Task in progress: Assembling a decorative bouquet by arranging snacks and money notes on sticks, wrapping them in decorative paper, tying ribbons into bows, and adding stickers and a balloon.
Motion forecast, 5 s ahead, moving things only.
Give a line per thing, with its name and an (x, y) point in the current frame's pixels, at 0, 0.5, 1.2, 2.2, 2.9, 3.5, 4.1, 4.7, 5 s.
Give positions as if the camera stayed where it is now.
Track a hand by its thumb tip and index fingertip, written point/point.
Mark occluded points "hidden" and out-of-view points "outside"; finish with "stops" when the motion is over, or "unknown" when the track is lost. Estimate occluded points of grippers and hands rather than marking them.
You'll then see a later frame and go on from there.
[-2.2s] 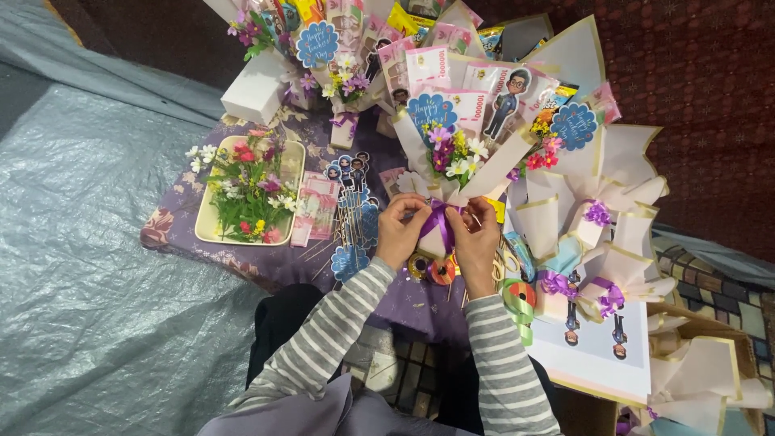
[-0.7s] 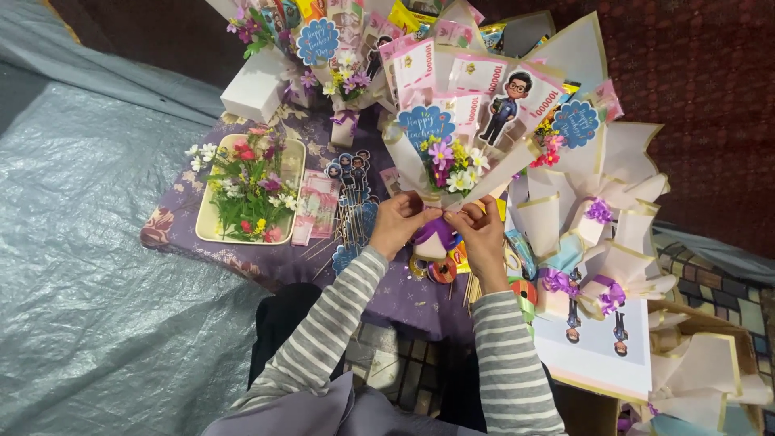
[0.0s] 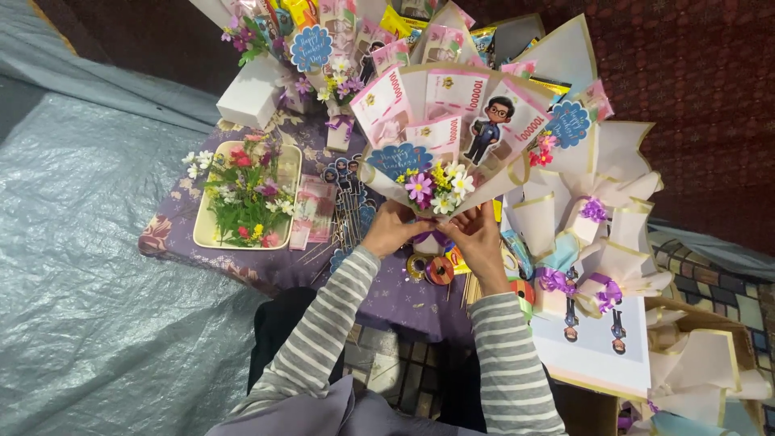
money bouquet with cartoon man sticker and purple ribbon: (451, 151) (436, 250) (442, 158) (354, 135) (362, 130) (343, 131) (326, 151) (324, 157) (327, 160)
small knife with pink handle: hidden hidden hidden hidden hidden hidden (475, 201) (456, 219) (459, 215)
left hand: (440, 228)/(428, 199) (432, 227)/(426, 199) (434, 228)/(427, 213) (416, 212)/(397, 190) (416, 210)/(397, 188) (413, 207)/(395, 189) (413, 201)/(395, 184) stops
right hand: (439, 228)/(470, 186) (446, 246)/(452, 218) (443, 226)/(445, 216) (531, 239)/(529, 235) (553, 259)/(548, 253) (471, 262)/(481, 250) (489, 212)/(468, 204) (463, 210)/(450, 202) (472, 205)/(446, 200)

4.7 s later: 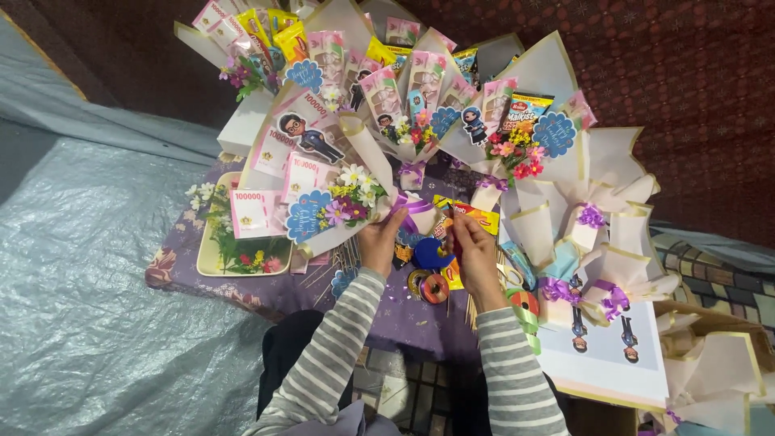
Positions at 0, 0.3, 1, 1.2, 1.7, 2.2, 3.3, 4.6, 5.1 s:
money bouquet with cartoon man sticker and purple ribbon: (322, 177) (326, 179) (343, 164) (334, 171) (353, 178) (341, 182) (328, 181) (342, 184) (344, 182)
small knife with pink handle: (454, 230) (457, 226) (470, 236) (457, 234) (461, 231) (442, 226) (423, 225) stops
left hand: (409, 213)/(388, 197) (414, 214)/(394, 198) (421, 224)/(403, 202) (418, 219)/(397, 198) (420, 222)/(398, 205) (418, 221)/(394, 201) (417, 221)/(396, 207) stops
right hand: (460, 220)/(447, 213) (468, 215)/(443, 211) (484, 209)/(445, 219) (466, 216)/(435, 220) (473, 216)/(442, 221) (456, 219)/(432, 220) (431, 230)/(421, 216) (427, 229)/(415, 222) (431, 229)/(425, 214)

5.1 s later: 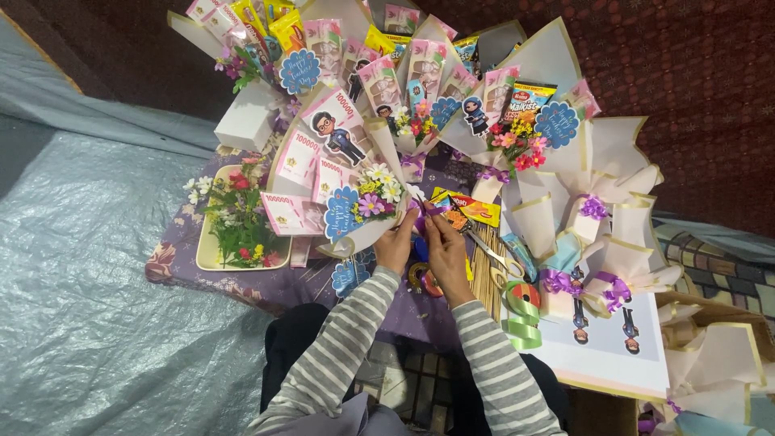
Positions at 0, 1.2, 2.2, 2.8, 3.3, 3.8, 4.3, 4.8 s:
money bouquet with cartoon man sticker and purple ribbon: (341, 176) (340, 172) (339, 168) (341, 164) (323, 169) (338, 166) (319, 165) (328, 169)
small knife with pink handle: (426, 219) (465, 202) (432, 210) (452, 203) (454, 210) (430, 211) (477, 198) (427, 217)
left hand: (420, 214)/(395, 201) (417, 211)/(395, 199) (418, 212)/(397, 201) (417, 212)/(394, 198) (408, 206)/(382, 192) (417, 211)/(392, 196) (401, 201)/(377, 193) (411, 206)/(388, 195)
right hand: (430, 222)/(424, 207) (470, 206)/(469, 184) (432, 220)/(425, 199) (467, 213)/(453, 197) (445, 226)/(450, 197) (439, 222)/(426, 199) (486, 213)/(477, 188) (428, 225)/(427, 202)

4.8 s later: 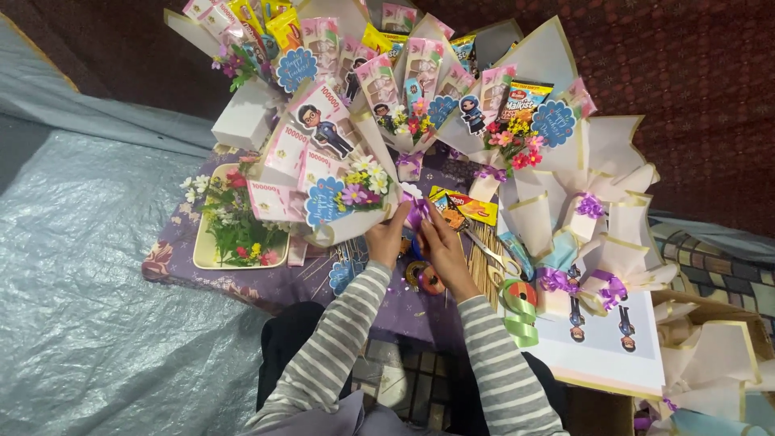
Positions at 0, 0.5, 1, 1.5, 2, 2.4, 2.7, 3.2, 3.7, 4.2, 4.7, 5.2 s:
small knife with pink handle: (426, 216) (433, 209) (471, 200) (428, 213) (434, 208) (452, 206) (456, 215) (429, 209) (496, 197) (449, 211) (457, 222) (460, 230)
left hand: (410, 204)/(387, 193) (415, 209)/(387, 194) (410, 208)/(388, 195) (413, 207)/(389, 195) (416, 208)/(394, 198) (415, 208)/(393, 199) (406, 203)/(385, 194) (414, 205)/(391, 197) (399, 200)/(378, 191) (407, 202)/(388, 191) (404, 190)/(388, 185) (416, 203)/(403, 197)
right hand: (427, 223)/(426, 201) (443, 220)/(431, 197) (476, 211)/(470, 186) (429, 223)/(431, 197) (443, 220)/(433, 199) (454, 214)/(450, 192) (443, 224)/(454, 192) (432, 219)/(428, 195) (488, 207)/(504, 181) (457, 212)/(449, 195) (466, 207)/(457, 196) (448, 213)/(443, 224)

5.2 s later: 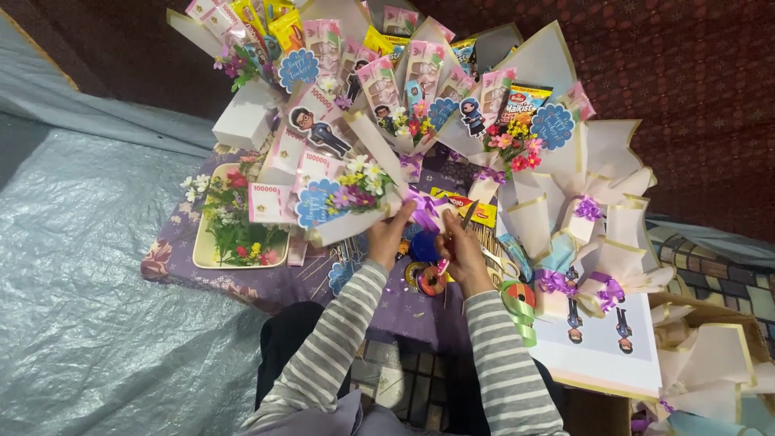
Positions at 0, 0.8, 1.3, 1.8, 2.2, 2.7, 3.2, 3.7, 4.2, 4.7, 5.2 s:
money bouquet with cartoon man sticker and purple ribbon: (329, 170) (423, 326) (421, 307) (415, 308) (413, 308) (412, 308) (409, 312) (406, 309) (401, 310) stops
small knife with pink handle: (460, 230) (462, 218) (443, 247) (438, 246) (437, 243) (438, 243) (432, 242) (427, 239) (431, 237) (453, 229) (440, 236)
left hand: (418, 203)/(405, 198) (431, 250)/(426, 252) (416, 236)/(411, 238) (412, 236)/(408, 239) (413, 237)/(407, 241) (413, 238)/(405, 244) (415, 243)/(409, 245) (412, 243)/(406, 246) (414, 241)/(405, 250) (415, 244)/(405, 249) (420, 248)/(409, 255)
right hand: (449, 213)/(444, 224) (472, 201)/(464, 203) (443, 237)/(434, 225) (439, 239)/(429, 227) (441, 241)/(427, 225) (438, 244)/(427, 231) (434, 245)/(422, 232) (435, 244)/(421, 230) (446, 241)/(425, 230) (462, 238)/(457, 214) (447, 246)/(434, 229)

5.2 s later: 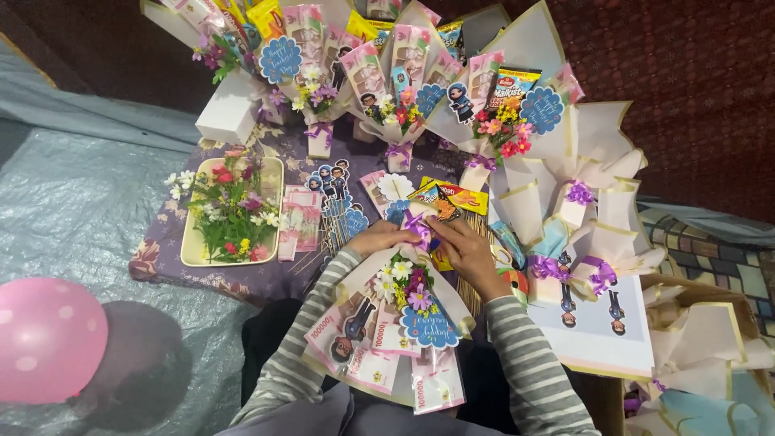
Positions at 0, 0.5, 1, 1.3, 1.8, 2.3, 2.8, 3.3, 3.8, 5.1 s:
small knife with pink handle: (434, 226) (486, 212) (434, 239) (435, 231) (447, 234) (436, 228) (467, 213) (442, 235) (466, 209) (453, 219)
right hand: (440, 237)/(427, 220) (488, 217)/(487, 198) (438, 242)/(426, 232) (447, 238)/(431, 224) (448, 245)/(443, 213) (444, 239)/(433, 222) (479, 223)/(474, 204) (446, 250)/(437, 223) (475, 225)/(471, 205) (462, 228)/(458, 214)

